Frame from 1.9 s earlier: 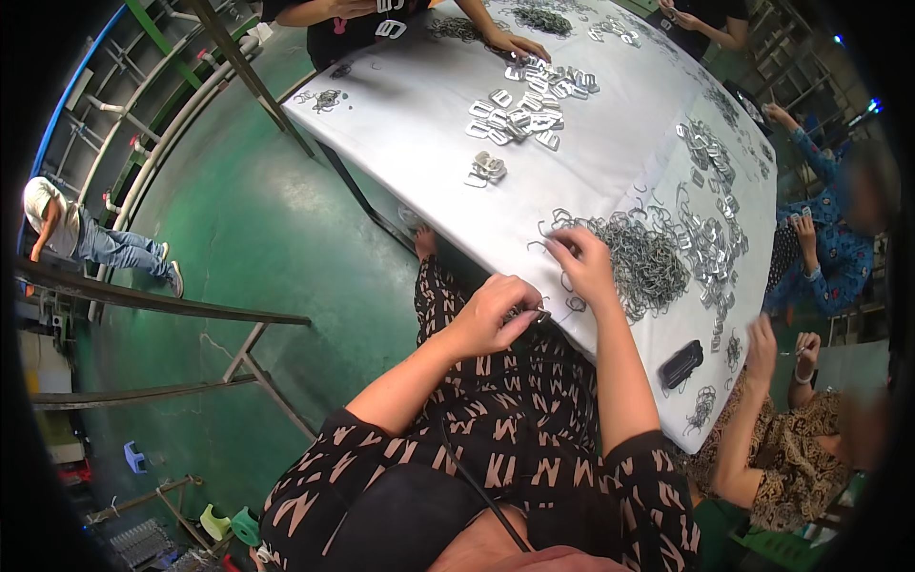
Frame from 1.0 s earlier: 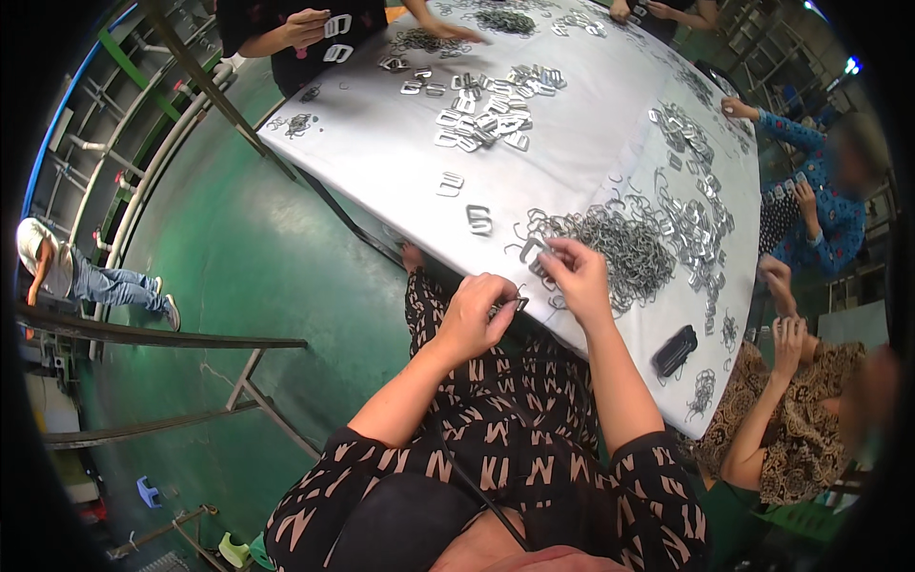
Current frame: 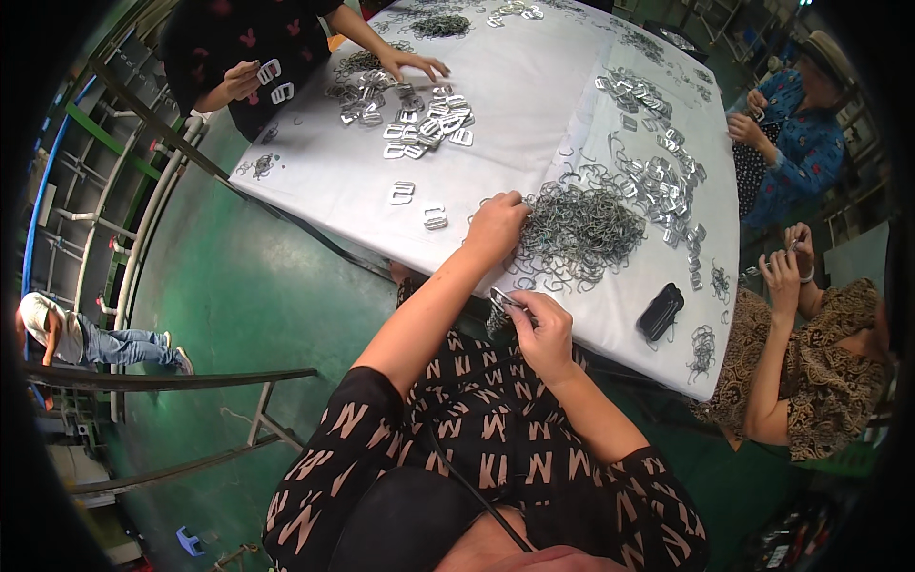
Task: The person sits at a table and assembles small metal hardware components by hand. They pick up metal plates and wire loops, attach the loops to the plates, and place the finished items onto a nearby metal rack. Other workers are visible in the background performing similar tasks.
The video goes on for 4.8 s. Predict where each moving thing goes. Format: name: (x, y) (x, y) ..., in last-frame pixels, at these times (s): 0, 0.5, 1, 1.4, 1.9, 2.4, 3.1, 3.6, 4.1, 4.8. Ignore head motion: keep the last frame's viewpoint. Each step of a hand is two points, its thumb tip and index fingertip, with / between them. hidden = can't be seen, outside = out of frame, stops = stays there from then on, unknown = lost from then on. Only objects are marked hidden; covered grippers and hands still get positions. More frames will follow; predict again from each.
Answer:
long chain of metal buckles and hooks: (496, 319) (493, 314) (493, 322) (485, 308) (487, 322) (483, 315) (484, 319) (488, 292) (458, 295) (490, 304)
silver slotted metal buckle: (505, 299) (500, 301) (503, 303) (493, 301) (493, 301) (494, 303) (490, 296) (486, 285) hidden hidden
silver slotted metal buckle: (435, 217) (435, 217) (435, 217) (435, 217) (435, 217) (435, 217) (435, 217) (435, 217) (435, 217) (485, 283)
left hand: (523, 219)/(522, 217) (518, 218)/(521, 217) (504, 229)/(501, 225) (466, 229)/(469, 227) (454, 237)/(455, 235) (486, 233)/(483, 235) (479, 233)/(473, 230) (479, 284)/(471, 277) (461, 298)/(461, 286) (483, 308)/(481, 299)
right hand: (512, 306)/(513, 297) (505, 311)/(506, 300) (510, 313)/(511, 303) (502, 308)/(501, 298) (502, 311)/(502, 302) (502, 311)/(501, 302) (502, 304)/(500, 281) (499, 290)/(496, 257) (450, 232)/(450, 211) (497, 293)/(497, 289)

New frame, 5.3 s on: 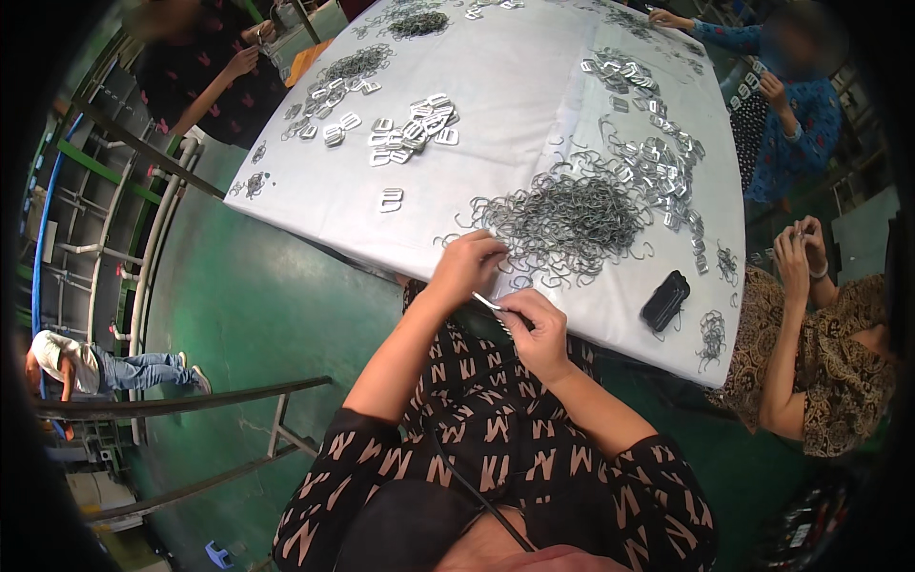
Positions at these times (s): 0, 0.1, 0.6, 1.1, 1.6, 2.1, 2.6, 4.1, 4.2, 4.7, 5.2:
long chain of metal buckles and hooks: (503, 323) (507, 328) (483, 319) (494, 327) (494, 316) (493, 311) (480, 308) (504, 315) (501, 310) (486, 304) (432, 314)
silver slotted metal buckle: (390, 200) (390, 200) (390, 200) (390, 200) (390, 200) (390, 200) (418, 217) (509, 296) (508, 292) (478, 278) (398, 296)
left hand: (501, 258)/(504, 250) (524, 253)/(525, 247) (495, 242)/(497, 238) (505, 243)/(503, 237) (478, 308)/(473, 299) (468, 320)/(465, 312) (459, 314)/(457, 306) (492, 230)/(491, 227) (483, 242)/(481, 241) (472, 278)/(465, 270) (398, 283)/(390, 276)
right hand: (503, 311)/(502, 304) (505, 315)/(504, 308) (499, 321)/(498, 314) (504, 319)/(505, 313) (495, 311)/(495, 306) (407, 211)/(410, 192) (423, 219)/(427, 206) (519, 306)/(518, 299) (518, 300)/(517, 293) (488, 280)/(488, 266) (477, 275)/(481, 248)

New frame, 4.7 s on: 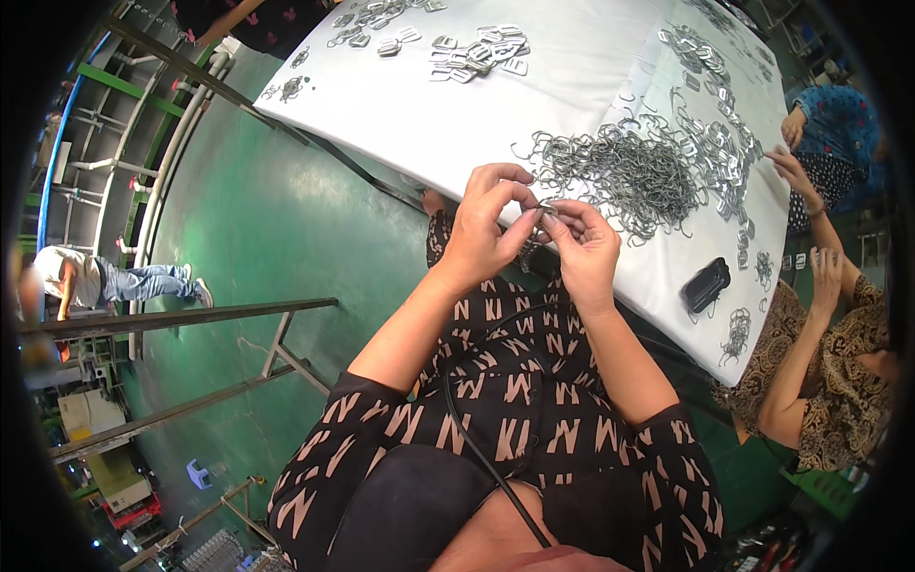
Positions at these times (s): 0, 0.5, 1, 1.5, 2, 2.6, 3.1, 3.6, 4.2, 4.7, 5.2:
long chain of metal buckles and hooks: (532, 243) (465, 248) hidden (124, 441) (135, 466) (130, 424) (134, 409) (87, 478) (99, 393) stops
silver slotted metal buckle: (546, 210) (460, 210) hidden hidden hidden hidden hidden hidden hidden hidden hidden
left hand: (533, 210)/(528, 200) (456, 198)/(449, 188) (50, 234)/(47, 235) unknown
right hand: (547, 216)/(549, 203) (532, 210)/(540, 183) (537, 227)/(519, 171) (544, 223)/(531, 165) (547, 221)/(534, 163) (549, 218)/(535, 162) (540, 226)/(533, 169) (509, 222)/(534, 173) (598, 205)/(625, 182) (592, 201)/(619, 181) (590, 201)/(617, 179)

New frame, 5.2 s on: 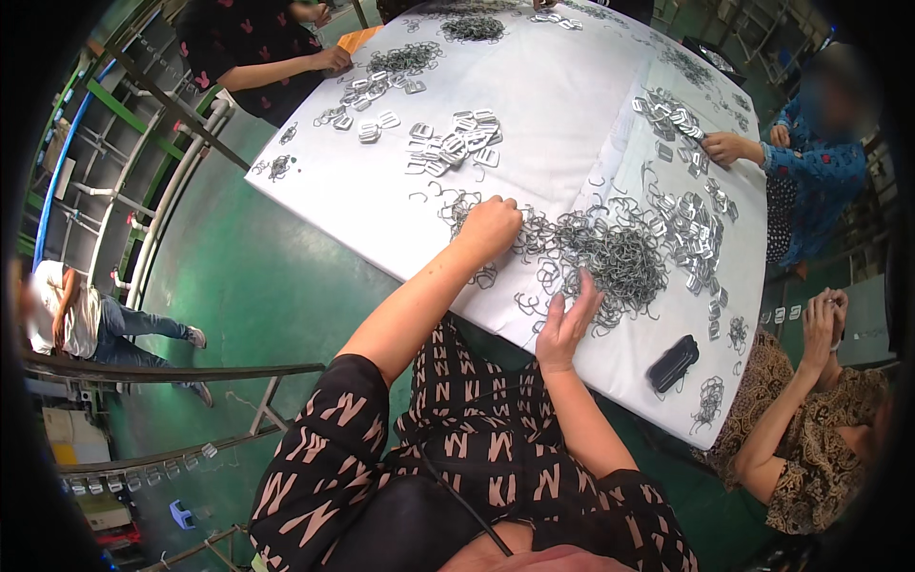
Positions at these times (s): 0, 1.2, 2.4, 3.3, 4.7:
short chain of metal buckles and hooks: hidden hidden hidden (530, 170) (501, 188)
curved wire hook: hidden (450, 239) (433, 185) (522, 180) hidden
left hand: (504, 225)/(505, 225) (448, 243)/(445, 242) (440, 195)/(436, 195) (505, 183)/(506, 175) (493, 168)/(490, 158)
right hand: (555, 295)/(582, 271) (497, 161)/(503, 150) (485, 152)/(487, 138) (540, 169)/(547, 166) (536, 172)/(540, 165)

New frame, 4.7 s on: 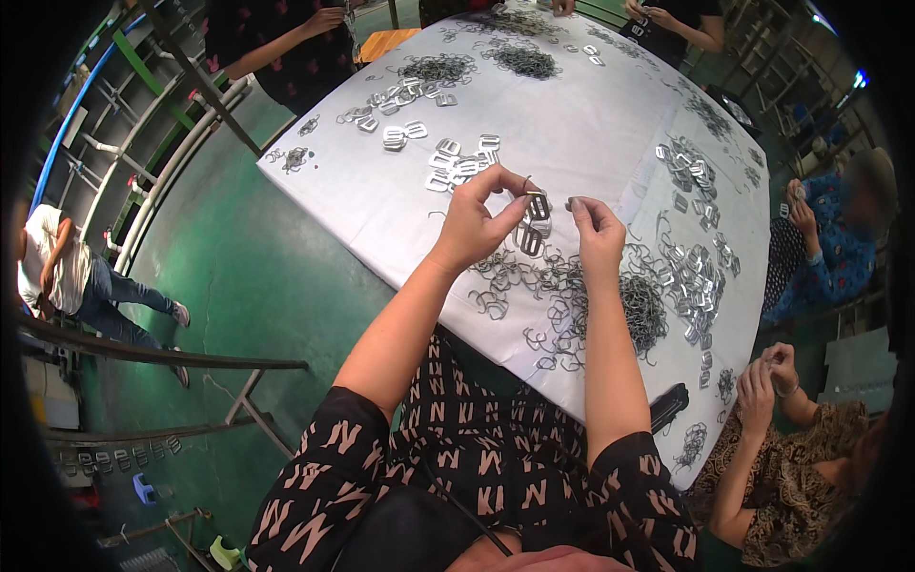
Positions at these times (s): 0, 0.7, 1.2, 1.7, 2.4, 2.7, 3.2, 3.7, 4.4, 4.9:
short chain of metal buckles and hooks: (533, 225) (532, 218) (570, 196) (569, 205) (524, 195) (506, 192) (514, 219) (533, 215) (566, 213) (560, 208)
silver slotted metal buckle: (575, 204) (543, 189) (580, 171) (574, 181) (523, 183) (511, 183) hidden hidden hidden hidden
silver slotted metal buckle: hidden hidden (522, 214) (522, 214) (522, 214) (527, 212) (549, 161) (567, 151) (601, 150) (558, 166)
left hand: (528, 203)/(527, 193) (527, 220)/(524, 211) (499, 222)/(498, 221) (498, 224)/(495, 224) (515, 164)/(512, 165) (505, 159)/(502, 159) (520, 191)/(518, 186) (528, 184)/(527, 177) (483, 230)/(483, 230) (499, 201)/(494, 197)
right hand: (563, 210)/(567, 203) (547, 190)/(544, 188) (583, 175)/(584, 174) (586, 185)/(584, 176) (565, 187)/(564, 169) (524, 220)/(544, 210) (544, 177)/(548, 143) (573, 170)/(577, 139) (606, 160)/(608, 135) (573, 172)/(582, 132)

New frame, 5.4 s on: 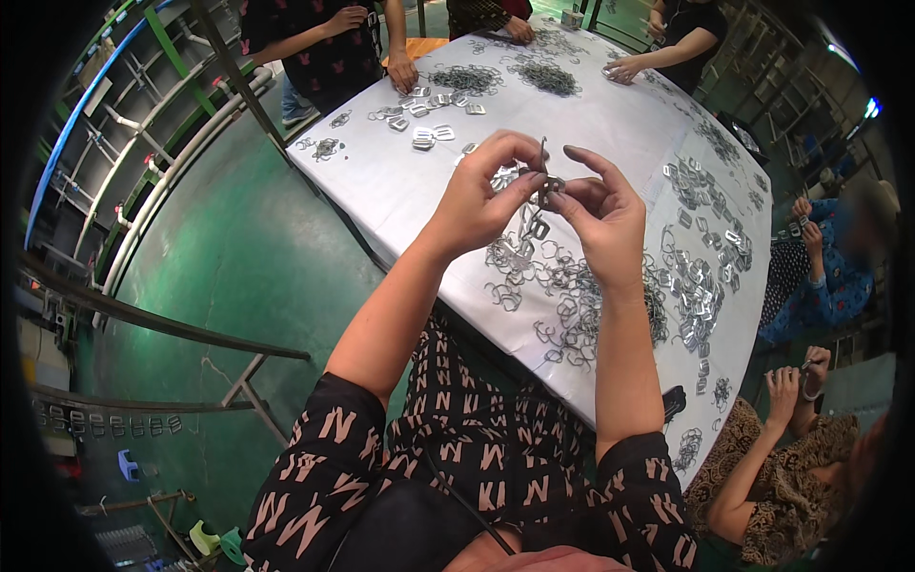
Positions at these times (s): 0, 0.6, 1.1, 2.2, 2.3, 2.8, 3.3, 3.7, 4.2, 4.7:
short chain of metal buckles and hooks: (540, 212) (476, 333) (497, 360) (507, 362) (505, 366) (511, 357) (504, 374) (503, 353) (511, 353) (521, 361)
silver slotted metal buckle: (550, 187) (483, 329) hidden hidden hidden hidden hidden hidden hidden hidden
silver slotted metal buckle: (541, 195) (541, 195) (512, 308) (517, 354) (515, 352) (519, 351) hidden hidden hidden hidden
silver slotted metal buckle: hidden hidden (540, 195) (540, 195) (540, 195) (540, 195) (542, 194) (516, 247) (518, 335) (532, 356)
curved wire hook: (543, 153) (484, 307) (509, 340) hidden hidden hidden hidden hidden hidden hidden
left hand: (540, 183)/(541, 171) (467, 323)/(474, 318) (494, 357)/(500, 347) (490, 290)/(492, 284) (497, 310)/(498, 305) (505, 355)/(508, 345) (507, 378)/(506, 371) (502, 356)/(501, 350) (510, 363)/(507, 355) (536, 285)/(537, 282)
right hand: (555, 194)/(566, 151) (559, 207)/(565, 198) (525, 316)/(524, 309) (527, 365)/(531, 358) (526, 363)/(530, 356) (522, 356)/(523, 349) (545, 204)/(562, 200) (527, 261)/(529, 256) (532, 351)/(534, 344) (542, 369)/(546, 364)

